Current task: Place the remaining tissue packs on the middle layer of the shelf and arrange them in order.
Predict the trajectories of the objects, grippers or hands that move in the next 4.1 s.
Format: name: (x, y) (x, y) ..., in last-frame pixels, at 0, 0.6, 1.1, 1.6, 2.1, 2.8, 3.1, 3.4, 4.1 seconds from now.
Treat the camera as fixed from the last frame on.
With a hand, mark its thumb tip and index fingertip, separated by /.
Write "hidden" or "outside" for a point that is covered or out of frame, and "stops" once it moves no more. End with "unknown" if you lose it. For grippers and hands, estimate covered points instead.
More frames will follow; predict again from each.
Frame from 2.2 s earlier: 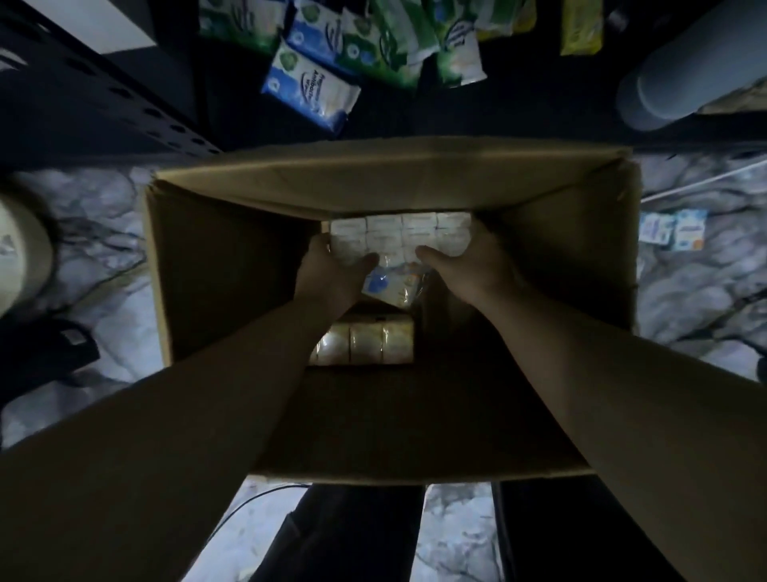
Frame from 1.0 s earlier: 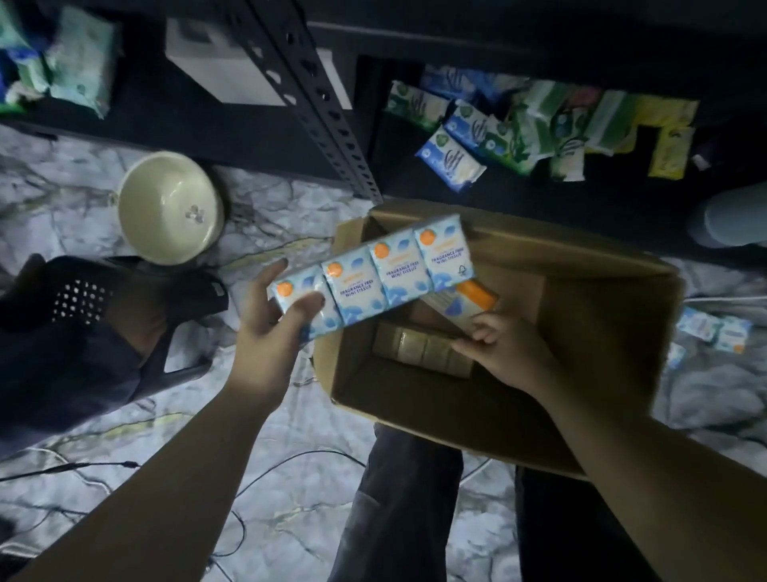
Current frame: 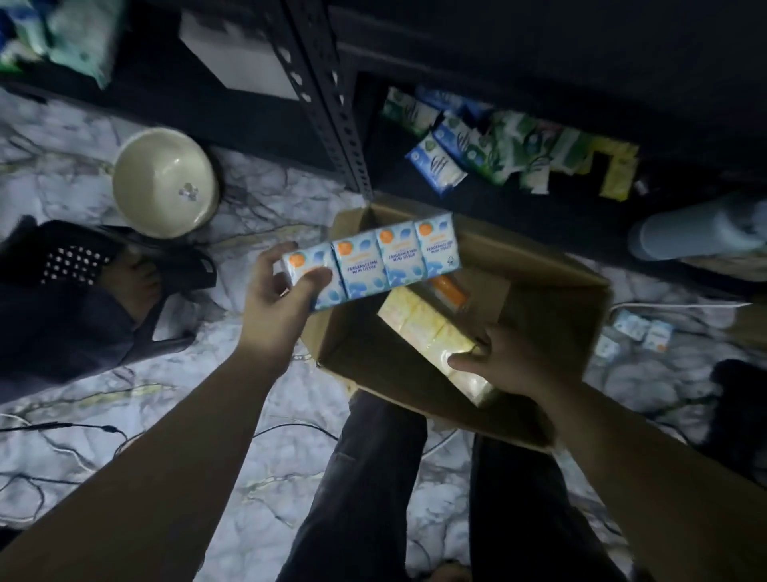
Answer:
yellow mini tissue multipack: (436, 344) outside hidden hidden hidden hidden hidden hidden hidden

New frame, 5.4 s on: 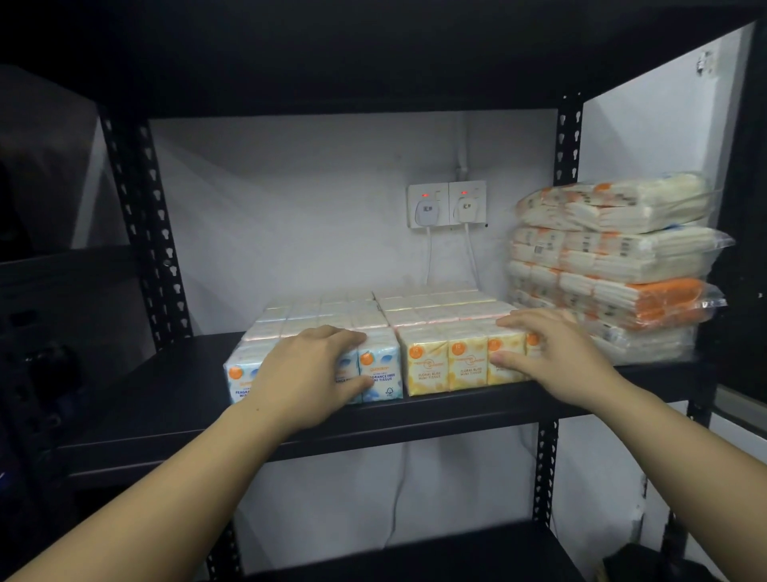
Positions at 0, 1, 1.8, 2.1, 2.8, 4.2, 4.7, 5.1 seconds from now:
blue mini tissue multipack: (314, 370) (324, 361) (324, 359) (319, 360) (344, 359) stops
yellow mini tissue multipack: (479, 358) (477, 352) (469, 347) (470, 347) (491, 346) (506, 338) stops
left hand: (373, 372)/(364, 326) (358, 377)/(340, 321) (347, 358)/(321, 301) (296, 334)/(279, 333) (321, 329)/(306, 324) (269, 283)/(284, 310) (257, 272)/(274, 298) (258, 271)/(278, 300)
right hand: (493, 356)/(498, 323) (426, 375)/(425, 311) (419, 363)/(427, 308) (426, 361)/(438, 309) (444, 339)/(458, 311) (380, 355)/(398, 308) (376, 355)/(398, 307) (375, 353)/(398, 307)

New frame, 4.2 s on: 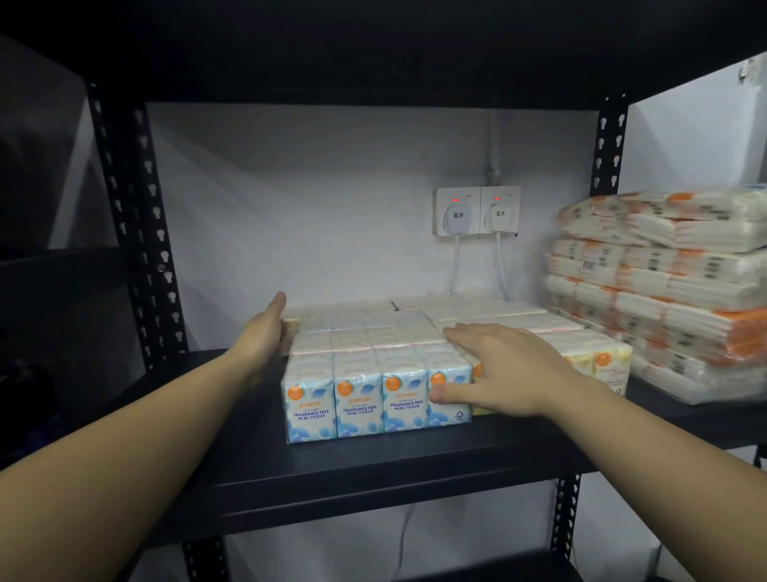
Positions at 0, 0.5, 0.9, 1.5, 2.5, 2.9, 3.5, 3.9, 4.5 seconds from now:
left hand: (282, 295)/(299, 327) (268, 282)/(283, 310) (270, 280)/(288, 312) (280, 284)/(323, 313) (236, 330)/(285, 349) outside/(268, 556) outside outside outside
right hand: (428, 392)/(438, 330) (424, 391)/(436, 328) (421, 388)/(436, 328) (417, 389)/(434, 328) (352, 459)/(376, 368) outside outside outside outside

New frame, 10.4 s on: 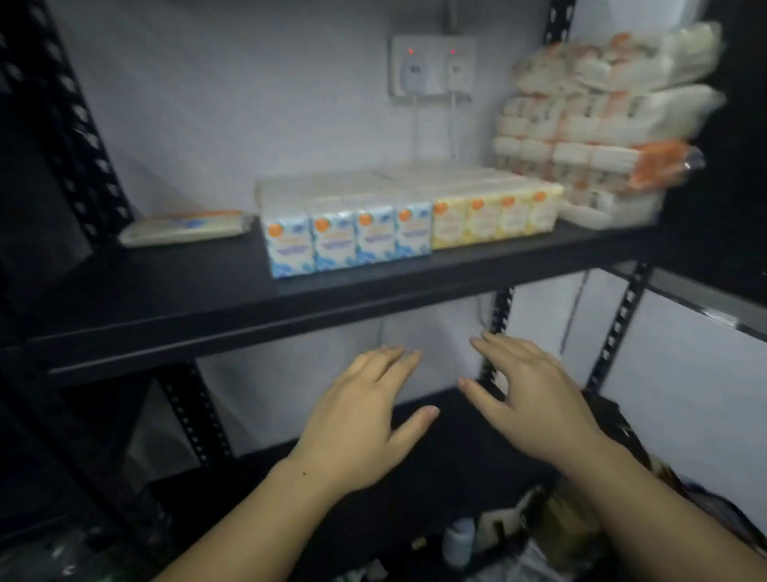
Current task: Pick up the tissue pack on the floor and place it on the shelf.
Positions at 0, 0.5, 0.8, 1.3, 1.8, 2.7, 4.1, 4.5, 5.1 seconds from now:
small blue pocket tissue pack: hidden outside outside outside outside (532, 562) (184, 277) (132, 263) (127, 287)
small blue pocket tissue pack: hidden outside outside outside outside (569, 579) (301, 257) (230, 239) (212, 262)
left hand: (436, 404)/(419, 342) (505, 542)/(488, 496) outside/(520, 559) outside outside (540, 578)/(524, 552) (208, 298)/(172, 272) (149, 268)/(105, 254) (148, 282)/(122, 276)
right hand: (460, 381)/(472, 337) (578, 554)/(588, 522) outside outside outside outside/(571, 579) (298, 258)/(298, 245) (207, 234)/(223, 215) (195, 251)/(199, 224)

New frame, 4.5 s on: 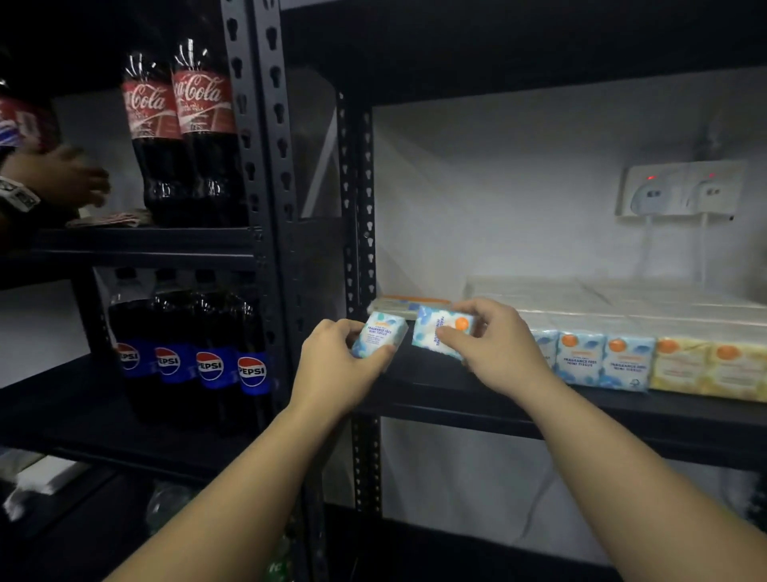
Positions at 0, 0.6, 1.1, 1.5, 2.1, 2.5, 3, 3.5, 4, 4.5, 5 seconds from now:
small blue pocket tissue pack: (380, 336) (370, 350) (371, 357) (393, 354) (393, 351) (392, 349) (384, 348) (377, 357) (383, 341) (381, 359) (378, 354)
small blue pocket tissue pack: (443, 331) (422, 342) (419, 358) (424, 352) (424, 352) (424, 352) (420, 351) (418, 354) (412, 358) (412, 358) (405, 356)
left hand: (390, 344)/(367, 326) (385, 351)/(369, 341) (387, 361)/(387, 338) (417, 362)/(411, 346) (440, 359)/(434, 341) (401, 359)/(399, 338) (388, 359)/(385, 343) (385, 374)/(385, 354) (368, 342)/(365, 336) (369, 349)/(373, 345) (385, 358)/(382, 343)
right hand: (433, 330)/(445, 315) (417, 335)/(424, 315) (406, 333)/(409, 316) (463, 327)/(469, 310) (528, 352)/(533, 313) (455, 358)/(462, 331) (417, 355)/(429, 357) (404, 351)/(410, 331) (393, 331)/(391, 314) (395, 348)/(405, 333) (407, 358)/(407, 349)

